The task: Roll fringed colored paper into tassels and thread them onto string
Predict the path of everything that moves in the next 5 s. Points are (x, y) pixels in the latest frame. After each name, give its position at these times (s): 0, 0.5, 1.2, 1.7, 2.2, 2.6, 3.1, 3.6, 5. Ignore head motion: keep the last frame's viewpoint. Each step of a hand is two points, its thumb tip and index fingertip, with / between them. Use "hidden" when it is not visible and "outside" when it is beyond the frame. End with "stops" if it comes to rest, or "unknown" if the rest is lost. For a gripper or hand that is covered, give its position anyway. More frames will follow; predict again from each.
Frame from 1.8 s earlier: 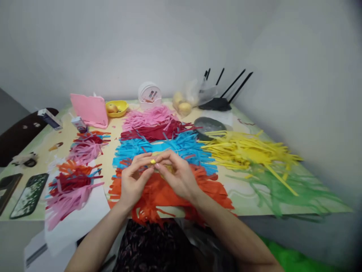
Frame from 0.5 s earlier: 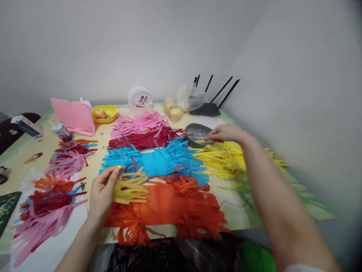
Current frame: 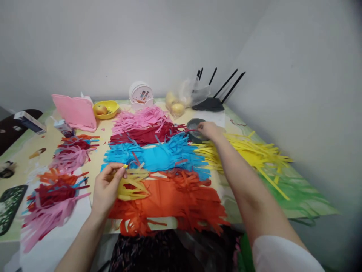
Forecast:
yellow fringed paper: (131, 186) (135, 204) (119, 221) (124, 220) (121, 220) (45, 222) (47, 172) (97, 159) (97, 159)
left hand: (124, 168)/(124, 170) (141, 178)/(143, 179) (134, 196)/(134, 195) (135, 196)/(135, 192) (134, 194)/(135, 191) (73, 172)/(81, 169) (86, 155)/(87, 158) unknown
right hand: (195, 128)/(197, 126) (151, 178)/(151, 176) (135, 195)/(137, 190) (136, 193)/(139, 190) (139, 188)/(142, 191) (137, 185)/(137, 181) (183, 179)/(182, 175) (263, 161)/(257, 160) (249, 147)/(248, 143)

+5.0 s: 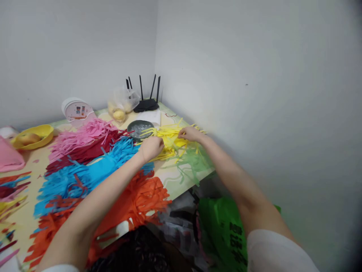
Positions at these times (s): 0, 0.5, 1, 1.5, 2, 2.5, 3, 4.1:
yellow fringed paper: (171, 141) (176, 135) (166, 133) (62, 104) (48, 215) (40, 243) (33, 256) (47, 245)
left hand: (162, 145)/(162, 146) (177, 137)/(174, 138) (155, 118)/(156, 121) (30, 116)/(37, 117) (35, 233)/(43, 224) outside/(32, 238) outside/(37, 250) (26, 260)/(33, 257)
right hand: (176, 137)/(176, 134) (181, 134)/(179, 133) (175, 144)/(177, 140) (176, 144)/(178, 143) (64, 214)/(49, 217) (75, 223)/(40, 234) (72, 224)/(41, 254) (56, 238)/(71, 231)

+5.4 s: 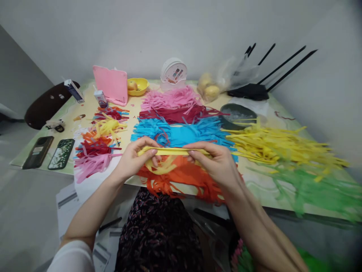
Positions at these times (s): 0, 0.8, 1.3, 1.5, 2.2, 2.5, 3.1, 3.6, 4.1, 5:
yellow fringed paper: (172, 152) (170, 148) (172, 146) (171, 153) (173, 140) (183, 135) (167, 128) (167, 128) (155, 142) (157, 169)
left hand: (159, 151)/(158, 150) (160, 150)/(158, 151) (158, 151)/(162, 152) (162, 157)/(167, 152) (165, 144)/(170, 143) (177, 134)/(182, 134) (151, 113)/(153, 116) (164, 121)/(163, 123) (162, 137)/(163, 139) (161, 154)/(160, 153)
right hand: (188, 151)/(183, 150) (182, 148)/(183, 149) (184, 149)/(181, 151) (187, 158)/(178, 163) (172, 145)/(168, 149) (179, 133)/(179, 134) (223, 106)/(228, 104) (223, 103)/(221, 105) (168, 134)/(166, 136) (162, 152)/(162, 153)

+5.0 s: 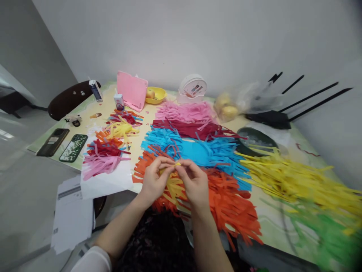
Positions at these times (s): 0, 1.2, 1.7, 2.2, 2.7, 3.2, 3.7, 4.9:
yellow fringed paper: (174, 184) (83, 161) (101, 169) stops
green fringed paper: (329, 236) (329, 236) (329, 236) (353, 238) outside (212, 178) (210, 169) (215, 159)
left hand: (175, 167)/(173, 165) (93, 161)/(96, 157) (119, 159)/(119, 159) (169, 173)/(171, 169) (217, 181)/(226, 174) (206, 177)/(196, 177) (202, 168)/(208, 165) (196, 150)/(195, 152)
right hand: (177, 165)/(175, 166) (166, 177)/(162, 175) unknown

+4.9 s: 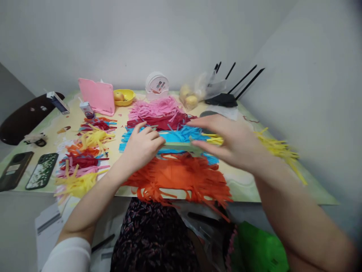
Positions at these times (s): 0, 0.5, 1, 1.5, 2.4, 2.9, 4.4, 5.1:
green fringed paper: (178, 147) (175, 130) (159, 124) (167, 139) (169, 149) (170, 151) (169, 152) (165, 155)
left hand: (161, 143)/(162, 145) (150, 141)/(152, 141) (152, 136)/(149, 139) (161, 146)/(158, 148) (159, 147)/(155, 151) (154, 156)/(159, 158) (161, 153)/(155, 154) (156, 156)/(159, 155)
right hand: (192, 144)/(185, 129) (220, 121)/(215, 120) (163, 153)/(161, 155) (176, 140)/(170, 128) (183, 147)/(187, 151) (189, 152)/(182, 155) (180, 152)/(183, 154) (187, 160)/(179, 165)

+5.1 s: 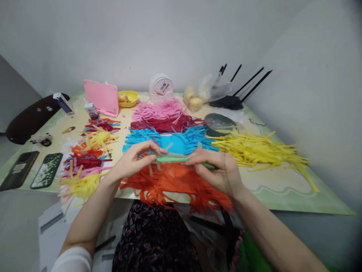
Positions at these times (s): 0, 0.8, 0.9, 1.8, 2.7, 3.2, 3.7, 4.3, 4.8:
green fringed paper: (173, 159) (165, 163) (166, 161) (159, 135) (160, 156) (149, 159) (154, 173) (158, 171) (157, 172)
left hand: (161, 158)/(164, 158) (158, 160)/(163, 159) (159, 153)/(165, 152) (151, 124)/(151, 125) (163, 145)/(163, 147) (156, 153)/(158, 154) (161, 156)/(158, 159) (163, 157)/(161, 157) (161, 159)/(160, 161)
right hand: (193, 163)/(185, 169) (163, 169)/(161, 168) (164, 160)/(161, 159) (207, 121)/(208, 119) (168, 145)/(168, 145) (158, 151)/(159, 153) (161, 156)/(159, 158) (163, 155)/(162, 158) (162, 157)/(161, 156)

